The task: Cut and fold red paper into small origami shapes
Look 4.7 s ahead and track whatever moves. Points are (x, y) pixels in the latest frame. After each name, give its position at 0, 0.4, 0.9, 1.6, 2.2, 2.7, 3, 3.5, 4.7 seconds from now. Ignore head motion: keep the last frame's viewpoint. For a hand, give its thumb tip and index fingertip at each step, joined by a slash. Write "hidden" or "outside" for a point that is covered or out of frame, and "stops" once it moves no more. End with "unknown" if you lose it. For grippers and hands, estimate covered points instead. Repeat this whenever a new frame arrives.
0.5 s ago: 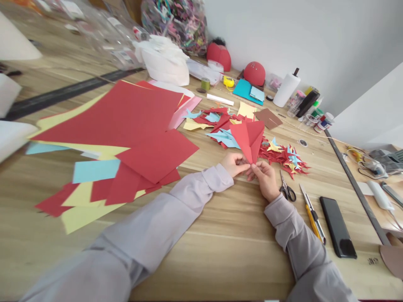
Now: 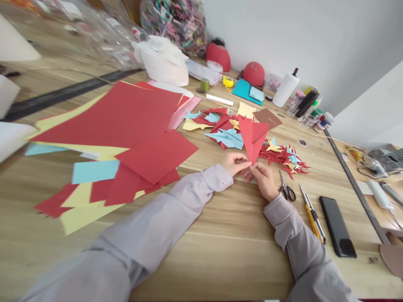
folded red paper: (253, 138) (245, 137) (279, 164) (279, 162) (275, 160) (262, 169) (248, 193) (244, 190) (234, 171)
left hand: (254, 165)/(250, 165) (254, 163)/(250, 164) (254, 169)/(253, 169) (255, 169)/(250, 171) (253, 167)/(247, 168) (242, 150)/(237, 152) (249, 162)/(246, 163) (251, 164)/(243, 164) (233, 144)/(229, 145)
right hand: (249, 166)/(248, 173) (250, 166)/(254, 165) (252, 165)/(253, 168) (255, 165)/(257, 164) (265, 159)/(267, 159) (257, 163)/(256, 165) (251, 168)/(250, 171) (248, 169)/(250, 173) (252, 169)/(254, 174)

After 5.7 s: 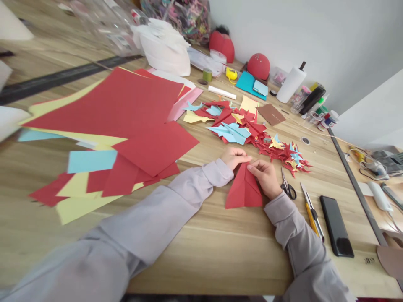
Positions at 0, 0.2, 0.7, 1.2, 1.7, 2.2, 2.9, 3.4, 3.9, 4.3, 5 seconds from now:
folded red paper: (244, 189) (245, 189) (245, 190) (240, 195) (241, 197) (245, 188) (242, 188) (242, 182) (240, 188) (241, 182) (250, 157)
left hand: (255, 158)/(245, 164) (253, 154)/(248, 163) (252, 160)/(249, 166) (252, 166)/(245, 172) (251, 168)/(244, 173) (249, 169)/(242, 174) (254, 167)/(253, 172) (252, 160)/(249, 165) (253, 160)/(249, 161) (249, 151)/(245, 153) (251, 158)/(253, 157)
right hand: (247, 166)/(249, 170) (247, 167)/(249, 170) (255, 161)/(254, 165) (254, 161)/(255, 167) (253, 161)/(255, 167) (261, 156)/(266, 166) (261, 155)/(260, 166) (251, 160)/(256, 171) (245, 167)/(247, 172) (242, 170)/(246, 172) (261, 162)/(257, 161)

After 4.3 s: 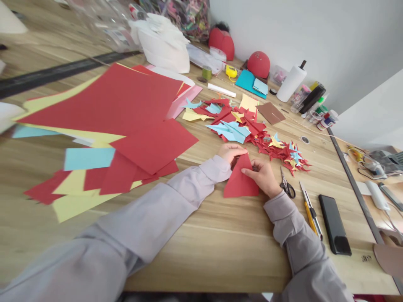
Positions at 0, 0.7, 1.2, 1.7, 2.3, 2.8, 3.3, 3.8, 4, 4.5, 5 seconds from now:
folded red paper: (240, 180) (249, 156) (244, 162) (243, 161) (244, 158) (244, 158) stops
left hand: (249, 150)/(245, 152) (250, 157)/(252, 156) (236, 163)/(241, 163) (234, 169)/(237, 169) (237, 162)/(233, 167) (236, 162)/(233, 167) stops
right hand: (242, 169)/(245, 171) (260, 161)/(256, 160) (247, 171)/(241, 170) (244, 173)/(243, 170) (248, 166)/(248, 171) (248, 165)/(248, 171) (249, 166)/(250, 172) (249, 167)/(251, 176) stops

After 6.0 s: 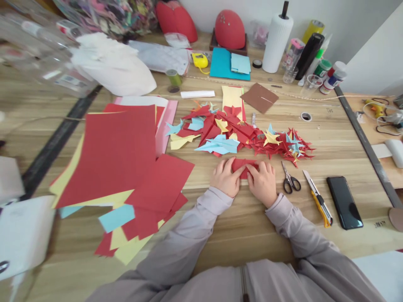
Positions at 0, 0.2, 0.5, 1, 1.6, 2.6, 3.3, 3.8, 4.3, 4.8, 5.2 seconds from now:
light blue paper airplane: (219, 145) (219, 145) (219, 145) (219, 145) (219, 145) (219, 145) (215, 144) (214, 127) (217, 142) stops
left hand: (237, 176)/(245, 166) (238, 176)/(246, 166) (239, 177)/(246, 164) (240, 174)/(246, 158) (241, 172)/(246, 158) (217, 166)/(222, 164) (223, 157)/(227, 156) (216, 132)/(214, 130) (195, 144)/(202, 135) (249, 185)/(248, 174) (250, 192)/(248, 174)
right hand: (249, 173)/(248, 166) (249, 173)/(247, 165) (249, 173)/(247, 166) (249, 173)/(247, 165) (250, 187)/(250, 175) (250, 187)/(249, 176) (250, 187)/(249, 175) (250, 187)/(250, 176) (250, 187)/(250, 176) (250, 186)/(250, 176) (251, 185)/(246, 178)

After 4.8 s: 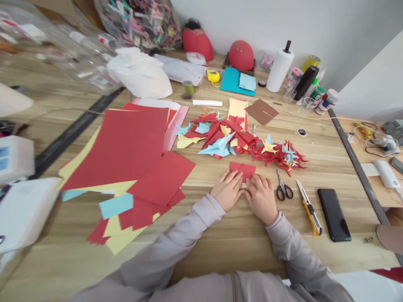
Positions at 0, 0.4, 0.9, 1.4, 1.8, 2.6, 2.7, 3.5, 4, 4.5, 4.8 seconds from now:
left hand: (244, 189)/(245, 179) (245, 196)/(244, 179) (243, 197)/(243, 179) (243, 197)/(243, 180) (243, 197)/(242, 180) (243, 199)/(242, 179) (244, 200)/(242, 180) (245, 204)/(243, 180) (242, 199)/(243, 179) (240, 192)/(244, 179) (243, 190)/(242, 177)

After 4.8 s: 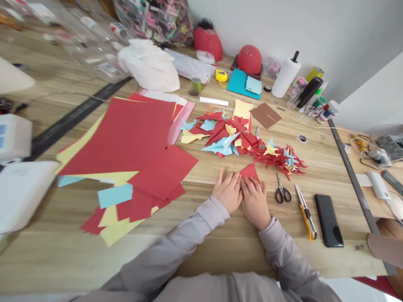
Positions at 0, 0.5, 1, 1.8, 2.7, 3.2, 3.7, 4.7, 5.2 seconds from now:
left hand: (243, 191)/(243, 177) (243, 191)/(242, 177) (243, 191)/(241, 173) (238, 185)/(241, 173) (236, 183)/(241, 174) (236, 183)/(241, 174) (241, 182)/(244, 183) (239, 183)/(246, 180) (237, 176)/(241, 174)
right hand: (243, 193)/(241, 180) (243, 193)/(241, 180) (243, 193)/(241, 180) (239, 191)/(239, 180) (235, 196)/(239, 185) (242, 198)/(242, 191) (248, 190)/(249, 183) (247, 187)/(247, 179) (258, 181)/(262, 170)

